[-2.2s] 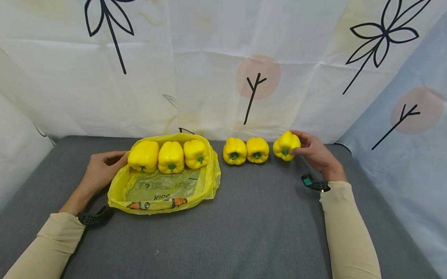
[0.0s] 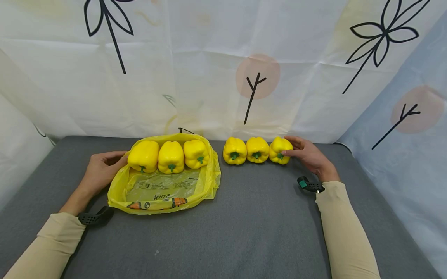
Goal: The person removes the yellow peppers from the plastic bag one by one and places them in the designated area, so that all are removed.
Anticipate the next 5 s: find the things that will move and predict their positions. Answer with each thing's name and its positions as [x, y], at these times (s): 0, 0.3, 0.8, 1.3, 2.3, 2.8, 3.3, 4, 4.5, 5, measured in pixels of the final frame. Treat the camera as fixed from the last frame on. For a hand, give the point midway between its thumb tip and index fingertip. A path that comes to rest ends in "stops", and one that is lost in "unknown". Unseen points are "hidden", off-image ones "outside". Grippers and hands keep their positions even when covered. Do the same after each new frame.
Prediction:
right hand: [283, 143] [282, 143] [281, 144] [285, 141] [295, 129] [296, 123] [292, 123] [277, 126] [257, 124] [236, 122]

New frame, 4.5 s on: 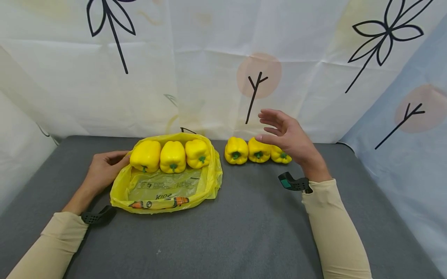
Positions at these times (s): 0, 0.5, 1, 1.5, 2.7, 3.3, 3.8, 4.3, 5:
right hand: [259, 124] [237, 121] [224, 121] [211, 126] [195, 143] [195, 146] [195, 149] [193, 150] [192, 152]

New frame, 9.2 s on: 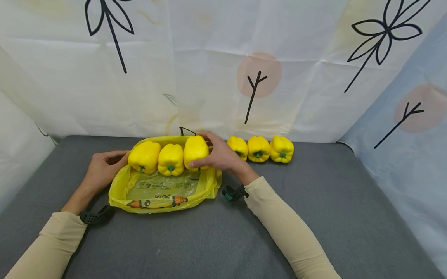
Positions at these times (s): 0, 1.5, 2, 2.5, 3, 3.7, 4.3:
yellow bell pepper: [196, 153] [203, 138] [209, 139] [225, 142] [238, 148] [247, 149] [243, 158]
right hand: [192, 148] [199, 133] [206, 133] [222, 138] [236, 143] [244, 144] [240, 154]

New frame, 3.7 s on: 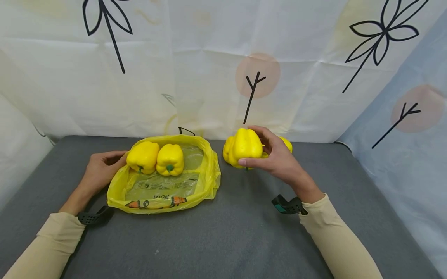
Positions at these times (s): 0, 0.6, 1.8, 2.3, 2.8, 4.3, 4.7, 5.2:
yellow bell pepper: [246, 149] [242, 159] [238, 177] [237, 181] [237, 179] [237, 177] stops
right hand: [243, 144] [239, 154] [232, 173] [230, 176] [230, 175] [233, 174] stops

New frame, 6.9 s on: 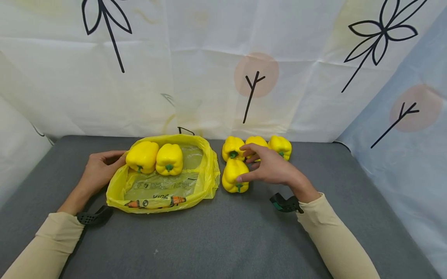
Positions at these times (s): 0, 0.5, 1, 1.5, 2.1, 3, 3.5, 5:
right hand: [238, 164] [235, 158] [221, 149] [207, 141] [192, 134] [179, 136] [174, 140] [169, 154]

